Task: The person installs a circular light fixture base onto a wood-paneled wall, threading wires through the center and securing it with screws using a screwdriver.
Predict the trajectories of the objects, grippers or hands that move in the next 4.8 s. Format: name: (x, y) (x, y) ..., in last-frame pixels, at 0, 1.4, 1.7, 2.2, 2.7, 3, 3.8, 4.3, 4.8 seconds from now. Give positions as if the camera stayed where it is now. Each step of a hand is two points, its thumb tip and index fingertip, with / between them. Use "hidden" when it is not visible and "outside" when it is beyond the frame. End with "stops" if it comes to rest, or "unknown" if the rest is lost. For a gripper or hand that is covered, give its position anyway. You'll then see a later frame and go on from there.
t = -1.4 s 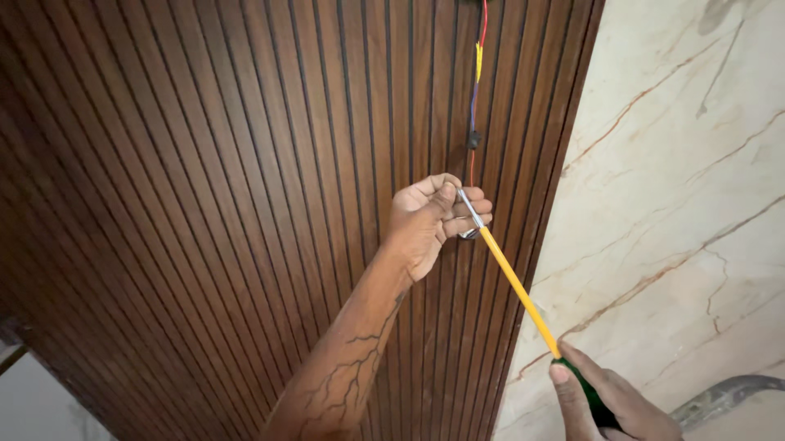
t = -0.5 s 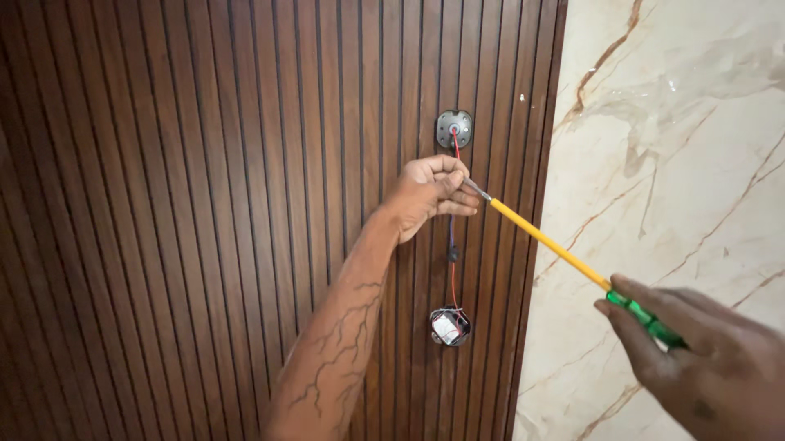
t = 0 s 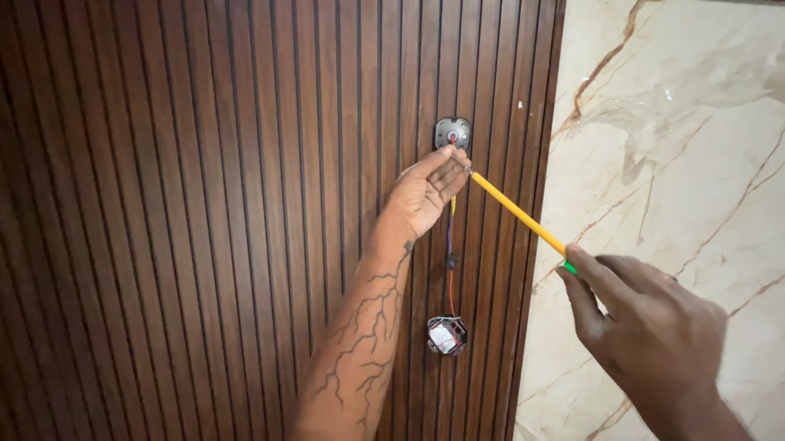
yellow screwdriver with green handle: (552, 241) (420, 339) (372, 419) outside outside hidden hidden hidden hidden
small dark screw: hidden (341, 255) (310, 295) (228, 396) outside outside outside hidden outside
left hand: (444, 152)/(450, 151) (363, 229)/(379, 220) (344, 256)/(361, 248) (293, 348)/(299, 325) (243, 416)/(250, 392) outside/(214, 432) outside unknown
right hand: (567, 272)/(575, 255) (473, 402)/(458, 351) outside/(418, 432) outside unknown

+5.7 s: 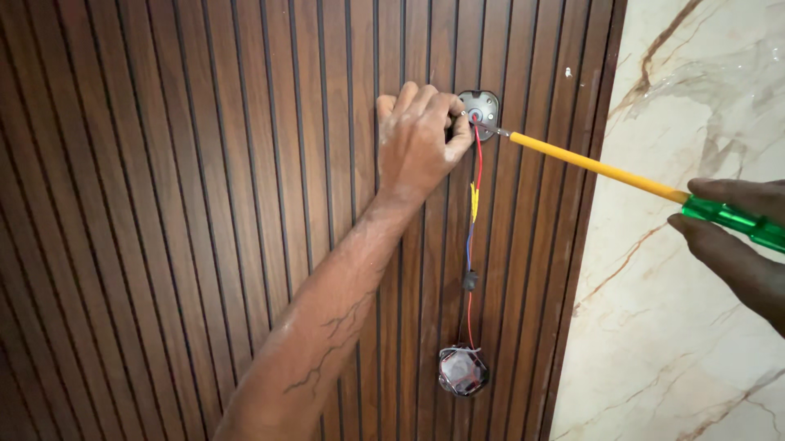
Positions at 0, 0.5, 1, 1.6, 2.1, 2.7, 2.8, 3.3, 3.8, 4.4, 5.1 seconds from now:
yellow screwdriver with green handle: (653, 187) (642, 162) (624, 161) (599, 159) (555, 140) (532, 118) (523, 112) (512, 102) (497, 123) (496, 133) (497, 135)
small dark screw: (488, 127) (476, 116) (463, 120) (445, 126) (443, 122) (435, 123) (433, 123) (432, 118) (430, 136) (434, 139) (437, 136)
left hand: (464, 115)/(456, 113) (460, 121)/(456, 115) (437, 127)/(434, 123) (438, 128)/(434, 121) (445, 126)/(438, 117) (445, 124)/(437, 119) (445, 124)/(436, 119) (445, 123)/(437, 115) (446, 138)/(439, 128) stops
right hand: (687, 231)/(705, 190) (674, 211)/(683, 165) unknown

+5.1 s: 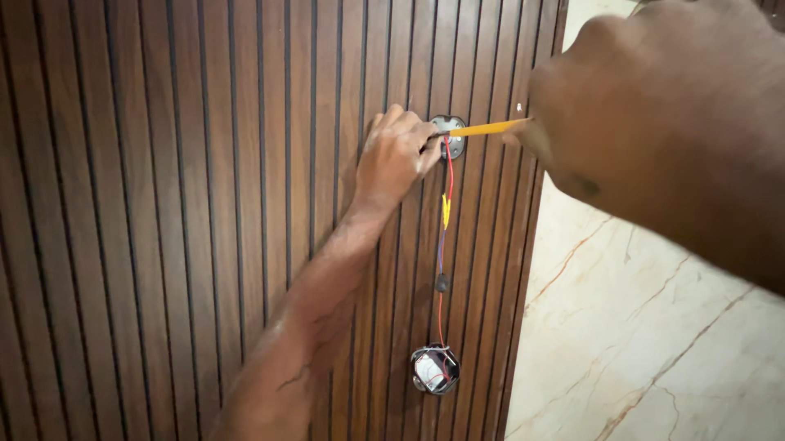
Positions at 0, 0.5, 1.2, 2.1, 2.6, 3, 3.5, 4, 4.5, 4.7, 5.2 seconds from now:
yellow screwdriver with green handle: (503, 126) (512, 106) (511, 115) (521, 110) (542, 105) (572, 123) (585, 133) (595, 119) (595, 117) (594, 114) (606, 116)
small dark screw: (438, 134) (436, 132) (437, 134) (445, 131) (466, 128) (485, 133) hidden hidden hidden hidden hidden
left hand: (439, 141)/(433, 132) (441, 139)/(437, 127) (444, 140)/(436, 128) (448, 136)/(441, 128) (459, 135)/(452, 126) (468, 138)/(464, 129) (482, 141)/(475, 132) (488, 138)/(482, 129) stops
right hand: (552, 156)/(610, 134) (515, 124)/(543, 89) (524, 136)/(556, 107) (541, 128)/(592, 112) (604, 110)/(654, 97) (638, 123)/(679, 135) (653, 128)/(660, 133) (674, 119)/(692, 111) (651, 145)/(686, 117) (639, 140)/(681, 114) (646, 136)/(679, 115)

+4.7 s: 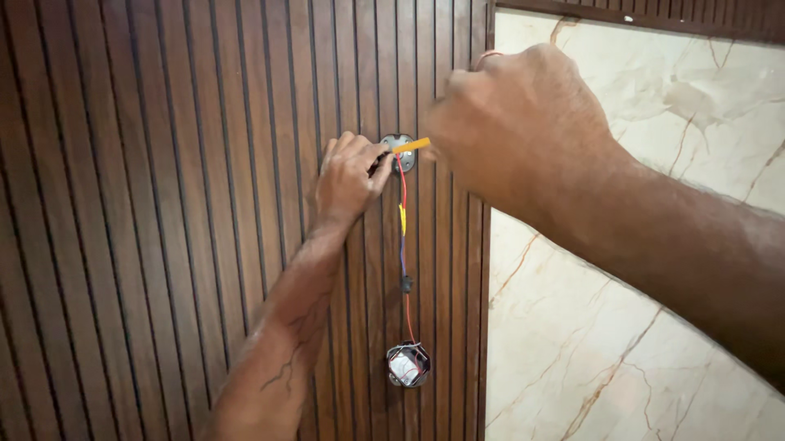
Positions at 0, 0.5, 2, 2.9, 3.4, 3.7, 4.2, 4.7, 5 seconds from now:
yellow screwdriver with green handle: (422, 143) (434, 144) (427, 138) (408, 144) (406, 140) (410, 138) (426, 133) (422, 136) hidden
left hand: (391, 156)/(385, 148) (395, 157)/(388, 151) (393, 154)/(387, 147) (393, 155)/(386, 149) (394, 154)/(387, 146) (395, 153)/(389, 146) (394, 155)/(388, 146) (398, 170)/(388, 125) (398, 172)/(391, 143)
right hand: (457, 161)/(483, 139) (464, 157)/(487, 139) (472, 139)/(467, 124) (457, 141)/(455, 122) (449, 134)/(458, 130) (463, 127)/(470, 129) (460, 135)/(475, 122) (462, 120)/(473, 120) (456, 140)/(465, 133)

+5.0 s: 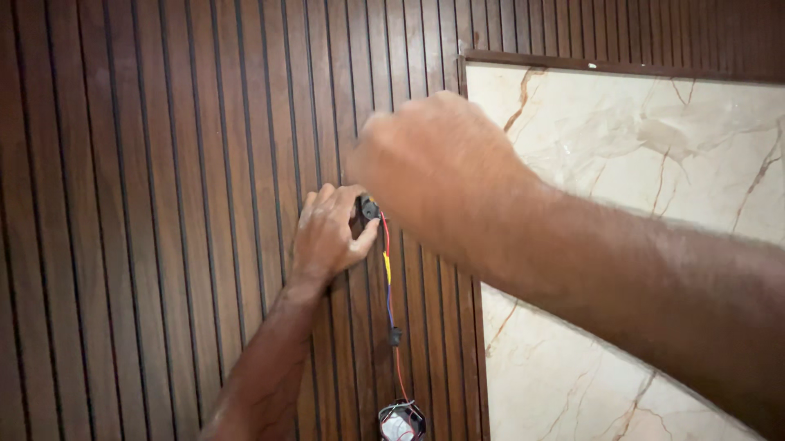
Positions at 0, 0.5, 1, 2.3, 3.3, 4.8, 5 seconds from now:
right hand: (419, 192)/(428, 185) (415, 206)/(412, 182) (385, 220)/(385, 198) (390, 194)/(398, 181) (420, 216)/(418, 195) (398, 206)/(400, 189) (395, 201)/(395, 191)

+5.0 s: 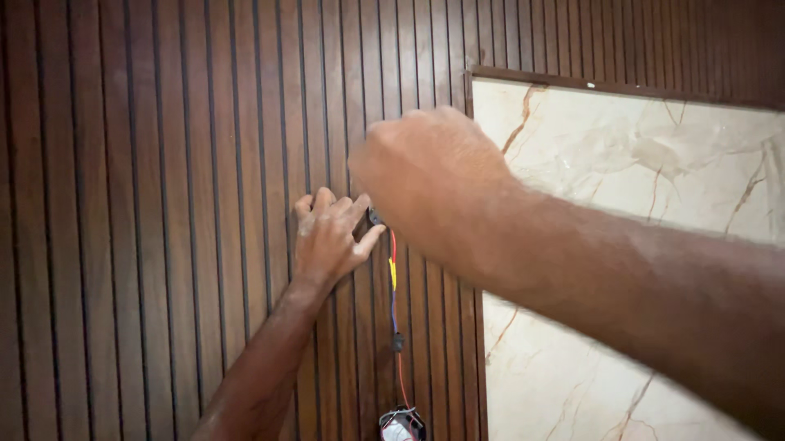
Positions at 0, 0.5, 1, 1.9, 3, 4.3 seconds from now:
yellow screwdriver with green handle: hidden (385, 199) (380, 204) (467, 194) (464, 216) (462, 389)
left hand: (380, 229)/(366, 196) (377, 229)/(366, 194) (377, 228)/(366, 196) (388, 234)/(377, 188) (381, 234)/(385, 195) (387, 426)/(373, 418)
right hand: (418, 201)/(418, 190) (431, 184)/(435, 185) (428, 205)/(429, 202) (488, 202)/(520, 198) (480, 228)/(510, 227) (446, 425)/(446, 421)

